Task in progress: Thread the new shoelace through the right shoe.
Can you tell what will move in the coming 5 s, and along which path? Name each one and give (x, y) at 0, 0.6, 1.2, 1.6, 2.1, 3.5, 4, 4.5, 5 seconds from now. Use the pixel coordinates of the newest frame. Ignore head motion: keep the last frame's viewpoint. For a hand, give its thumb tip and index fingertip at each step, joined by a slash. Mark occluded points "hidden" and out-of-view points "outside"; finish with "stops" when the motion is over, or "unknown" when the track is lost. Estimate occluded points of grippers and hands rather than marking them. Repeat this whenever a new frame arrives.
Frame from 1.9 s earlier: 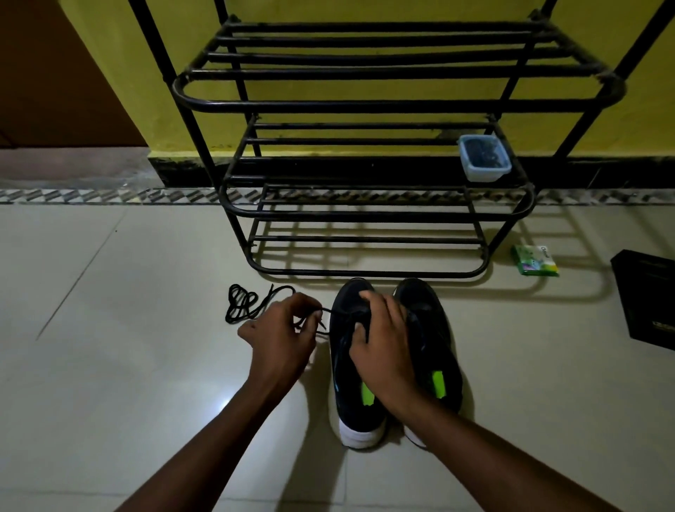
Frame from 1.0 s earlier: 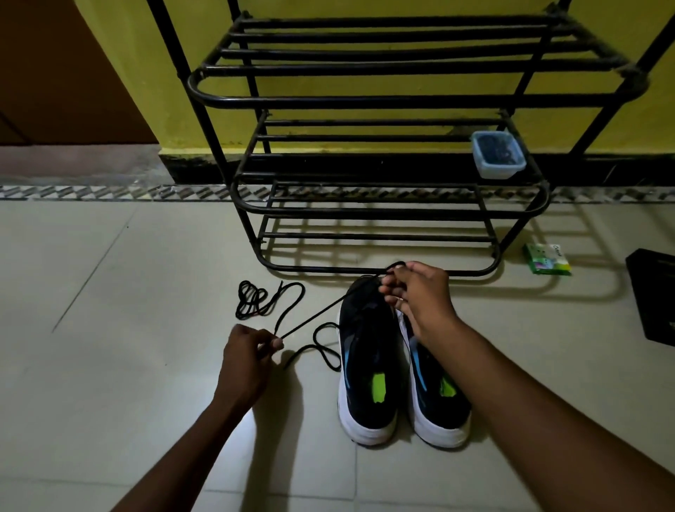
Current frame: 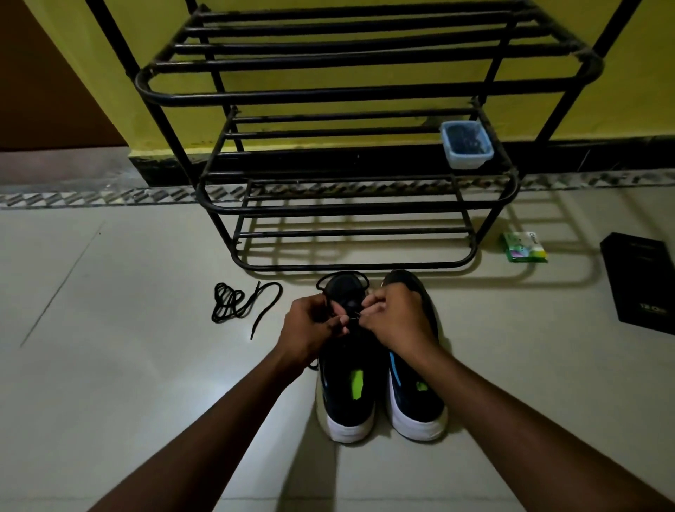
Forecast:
black shoelace: (340, 306) (346, 304) (347, 303) (363, 291) (363, 288) (372, 286) (368, 256) (354, 270) (370, 269)
left hand: (342, 320)/(342, 320) (352, 317)/(351, 316) (353, 318)/(347, 312) (352, 321)/(329, 303) (353, 318)/(330, 304) (343, 317)/(330, 302) (351, 257)/(353, 260) (320, 269)/(318, 263) (351, 339)/(342, 323)
right hand: (365, 317)/(363, 312) (368, 318)/(366, 311) (372, 308)/(365, 304) (388, 293)/(374, 283) (372, 304)/(375, 303) (377, 273)/(380, 275) (403, 267)/(397, 267) (405, 292)/(404, 294) (380, 304)/(383, 299)

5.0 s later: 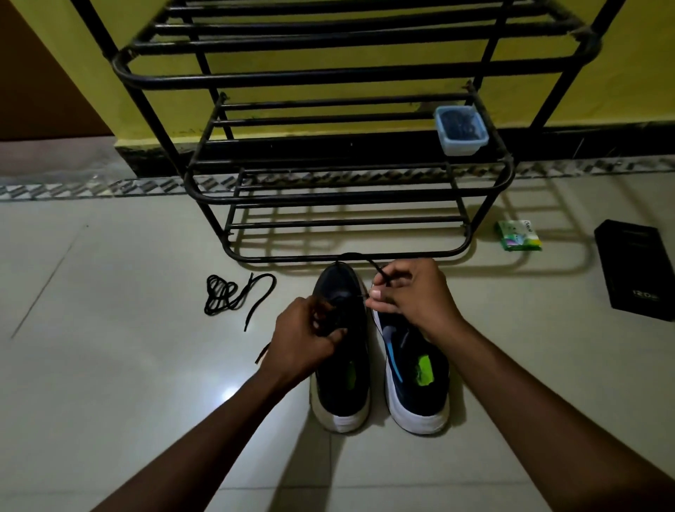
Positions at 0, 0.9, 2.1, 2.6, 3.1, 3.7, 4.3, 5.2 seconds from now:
black shoelace: (364, 259) (341, 282) (333, 294) (338, 294) (297, 326) (289, 321) (304, 314) (307, 275)
left hand: (345, 330)/(336, 313) (313, 325)/(326, 322) (322, 320)/(331, 314) (321, 307)/(324, 315) (277, 287)/(278, 288) (290, 279)/(286, 284) (318, 318)/(316, 308) (299, 272)/(302, 273)
right hand: (374, 294)/(377, 289) (338, 313)/(340, 305) (334, 312)/(334, 310) (335, 308)/(335, 305) (342, 339)/(342, 309) (352, 341)/(360, 290) (350, 340)/(362, 289) (316, 281)/(317, 272)

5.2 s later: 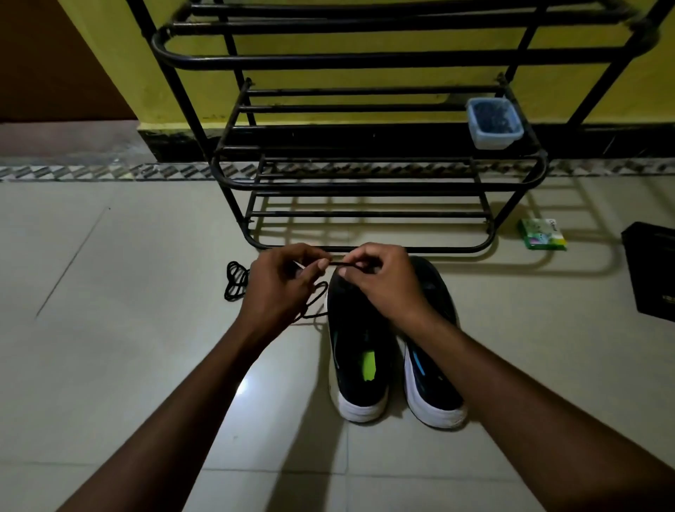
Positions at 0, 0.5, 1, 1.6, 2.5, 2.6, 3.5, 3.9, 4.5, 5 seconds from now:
black shoelace: (333, 264) (317, 282) (325, 271) (352, 291) (364, 294) (363, 294) (382, 295) (378, 293) (387, 289) (393, 279)
left hand: (325, 261)/(329, 262) (271, 309)/(278, 313) (327, 289)/(323, 294) (354, 305)/(353, 302) (369, 303)/(369, 304) (368, 303)/(369, 304) (365, 312)/(343, 280) (360, 312)/(346, 286) (361, 311)/(347, 292) (349, 297)/(358, 276)
right hand: (342, 270)/(343, 262) (382, 251)/(376, 257) (356, 307)/(367, 289) (382, 303)/(378, 297) (383, 305)/(378, 297) (382, 305)/(377, 297) (400, 283)/(388, 277) (387, 295)/(384, 291) (390, 278)/(404, 286) (399, 254)/(399, 261)

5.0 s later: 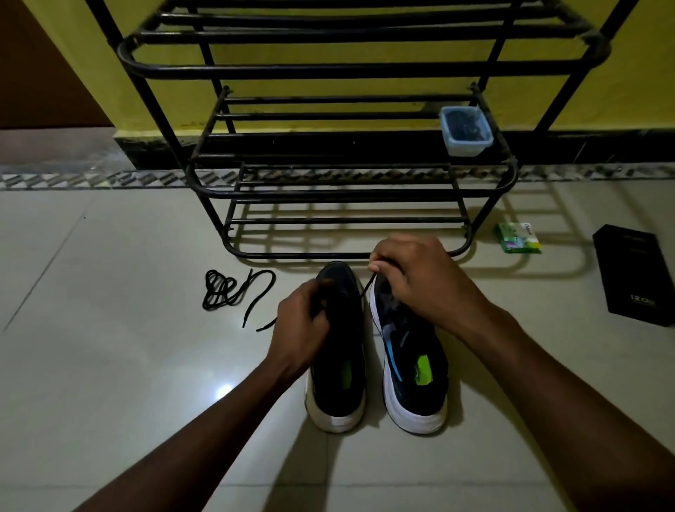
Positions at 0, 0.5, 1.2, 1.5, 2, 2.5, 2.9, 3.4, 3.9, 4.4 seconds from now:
black shoelace: (367, 286) (359, 263) (360, 284) (362, 269) (334, 306) (324, 310) (323, 312) (320, 317) (297, 300) (295, 311)
left hand: (326, 304)/(336, 283) (335, 259)/(335, 265) (318, 284)/(315, 273) (339, 334)/(330, 313) (316, 326)/(322, 328) (315, 325)/(321, 327) (315, 326)/(322, 327) (315, 329)/(320, 326) (277, 306)/(277, 297) (295, 277)/(286, 303)
right hand: (373, 261)/(374, 268) (396, 279)/(393, 286) (395, 290)/(394, 297) (377, 302)/(382, 299) (345, 309)/(343, 310) (332, 315)/(326, 305) (327, 315)/(329, 314) (326, 317)/(327, 307) (339, 335)/(340, 317) (353, 339)/(350, 306)

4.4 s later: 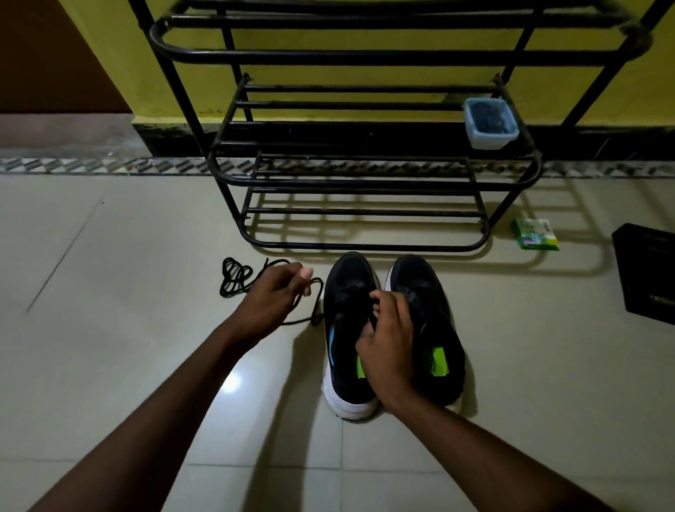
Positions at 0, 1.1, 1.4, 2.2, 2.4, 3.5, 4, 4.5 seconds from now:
black shoelace: (315, 299) (325, 298) (319, 302) (314, 295) (311, 293) (362, 299) (363, 300) (387, 304)
left hand: (317, 266)/(307, 291) (333, 316)/(334, 313) (331, 287)/(328, 288) (282, 319)/(281, 326) (285, 304)/(282, 313) (362, 307)/(348, 308) (364, 309)/(347, 302) (366, 320)/(344, 296)
right hand: (370, 329)/(368, 296) (370, 330)/(368, 294) (362, 325)/(363, 287) (374, 260)/(372, 267) (374, 266)/(377, 262) (376, 307)/(377, 302) (390, 303)/(375, 301) (387, 284)/(379, 284)

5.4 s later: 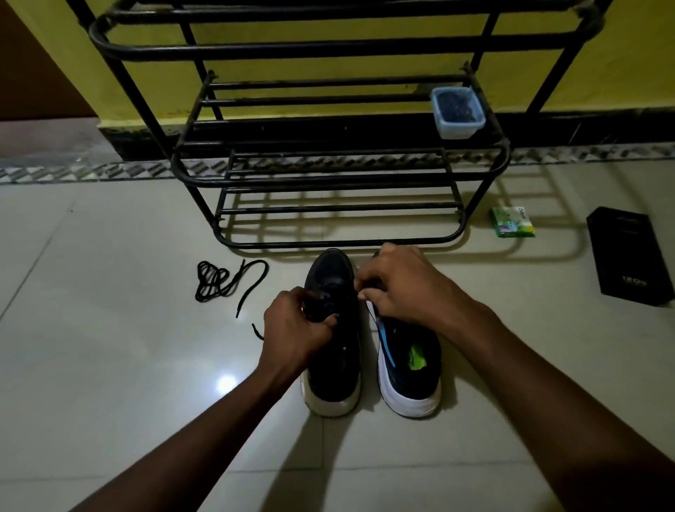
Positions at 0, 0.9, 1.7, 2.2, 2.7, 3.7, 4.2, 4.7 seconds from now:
black shoelace: (359, 296) (354, 261) (356, 277) (326, 296) (313, 313) (301, 311) (293, 309) (307, 309)
left hand: (337, 315)/(321, 300) (309, 263)/(313, 258) (315, 323)/(315, 319) (311, 321)/(314, 319) (309, 321)/(314, 319) (285, 299)/(297, 305) (299, 299)/(294, 312) (309, 315)/(315, 306)
right hand: (356, 289)/(353, 284) (410, 274)/(411, 280) (351, 298)/(355, 298) (322, 305)/(323, 300) (315, 315)/(321, 314) (329, 321)/(337, 304) (350, 324)/(351, 299) (351, 329)/(351, 298)

